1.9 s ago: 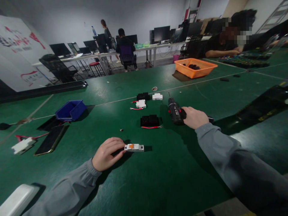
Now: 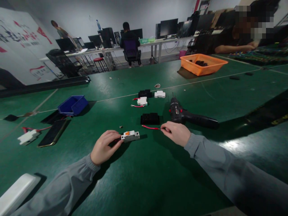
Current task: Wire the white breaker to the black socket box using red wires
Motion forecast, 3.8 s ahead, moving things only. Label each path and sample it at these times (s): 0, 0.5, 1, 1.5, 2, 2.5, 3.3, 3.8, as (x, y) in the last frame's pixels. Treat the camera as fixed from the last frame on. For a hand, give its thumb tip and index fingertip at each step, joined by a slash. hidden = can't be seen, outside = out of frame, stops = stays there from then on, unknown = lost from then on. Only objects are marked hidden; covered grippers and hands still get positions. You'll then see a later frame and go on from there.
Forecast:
red wire with ring terminal: (152, 128) (152, 130) (152, 133) (152, 133) (151, 135) stops
right hand: (163, 129)/(162, 129) (161, 133)/(161, 131) (162, 132)/(161, 131) (162, 133)/(161, 133) (161, 134)/(160, 134) (160, 135)/(159, 134) (159, 135)/(158, 134) (162, 133)/(160, 129)

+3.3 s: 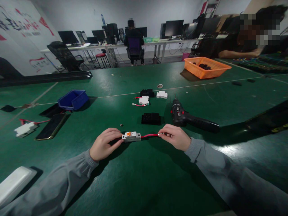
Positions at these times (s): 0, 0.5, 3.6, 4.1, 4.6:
black cordless drill: (185, 118) (185, 118) hidden (195, 117) (191, 118)
white breaker with orange switch: (131, 137) (131, 136) (115, 140) (116, 139) (119, 139)
red wire with ring terminal: (151, 135) (151, 136) (133, 136) (137, 134) (139, 133)
left hand: (122, 140)/(125, 137) (122, 141)/(124, 136) (105, 145)/(109, 140) (106, 145)/(109, 140) (103, 142)/(107, 135)

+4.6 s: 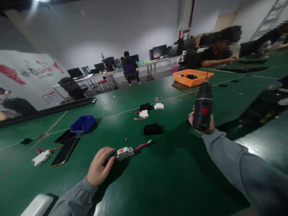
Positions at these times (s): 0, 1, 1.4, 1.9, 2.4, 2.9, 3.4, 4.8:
white breaker with orange switch: (125, 153) (124, 153) (120, 154) (116, 154) (112, 154) (109, 154) (104, 156) (106, 155)
red wire with ring terminal: (143, 145) (141, 145) (141, 145) (137, 150) (130, 150) stops
red wire with ring terminal: hidden hidden (102, 159) (98, 162) (92, 160) (91, 161) (91, 160) (93, 160)
black socket box: (153, 129) (153, 129) (153, 129) (152, 130) (155, 136) (154, 138) (152, 146) (147, 151)
left hand: (112, 158)/(115, 150) (115, 158)/(117, 152) (130, 158)/(132, 149) (128, 155)/(131, 153) (120, 156)/(124, 153) (119, 156)/(124, 152) stops

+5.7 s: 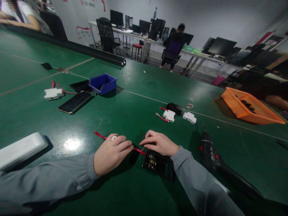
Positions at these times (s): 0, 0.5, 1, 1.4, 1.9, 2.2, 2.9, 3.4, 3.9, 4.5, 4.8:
small metal screw: hidden hidden (146, 138) (150, 135) (168, 139) (178, 153) (179, 150) (179, 151) (179, 152) hidden hidden
right hand: (146, 146)/(140, 144) (146, 151)/(144, 151) (149, 142)/(146, 138) (149, 137)/(150, 136) (168, 144)/(167, 141) (178, 157)/(176, 153) (179, 155)/(177, 149) (181, 155)/(175, 150) (181, 157)/(178, 150) (153, 193)/(148, 185) (159, 182)/(153, 176)

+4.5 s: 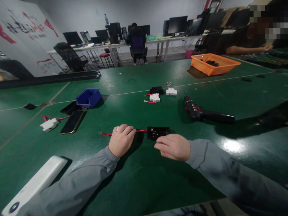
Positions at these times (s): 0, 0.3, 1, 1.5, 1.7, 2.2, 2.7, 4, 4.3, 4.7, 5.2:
black cordless drill: (201, 114) (201, 114) (201, 114) (201, 114) (201, 114) (201, 114) (201, 114) (196, 110) (196, 116) (213, 111) (199, 147)
black socket box: (158, 133) (158, 131) (153, 131) (151, 133) (151, 133) (154, 133) (159, 130) (156, 128) stops
right hand: (160, 149)/(155, 147) (162, 141)/(156, 139) (150, 128)/(147, 125) (148, 128)/(146, 127) (148, 128)/(145, 128) (152, 127)/(153, 124) (163, 136)/(158, 122) (198, 112)/(199, 110) (191, 118)/(196, 116) (201, 115)/(196, 114) (193, 156)/(175, 157)

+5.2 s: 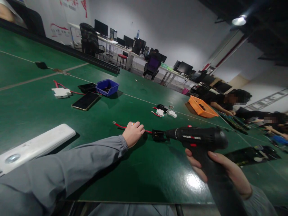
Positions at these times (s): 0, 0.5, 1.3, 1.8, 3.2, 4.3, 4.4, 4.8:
black cordless drill: (205, 150) (193, 141) (238, 142) hidden hidden hidden hidden (239, 144)
right hand: (206, 151)/(189, 153) (194, 143)/(182, 147) (190, 140)/(183, 148) (188, 138)/(184, 147) (190, 140)/(183, 146) (193, 146)/(186, 152) (195, 146)/(187, 152) (188, 135)/(187, 135)

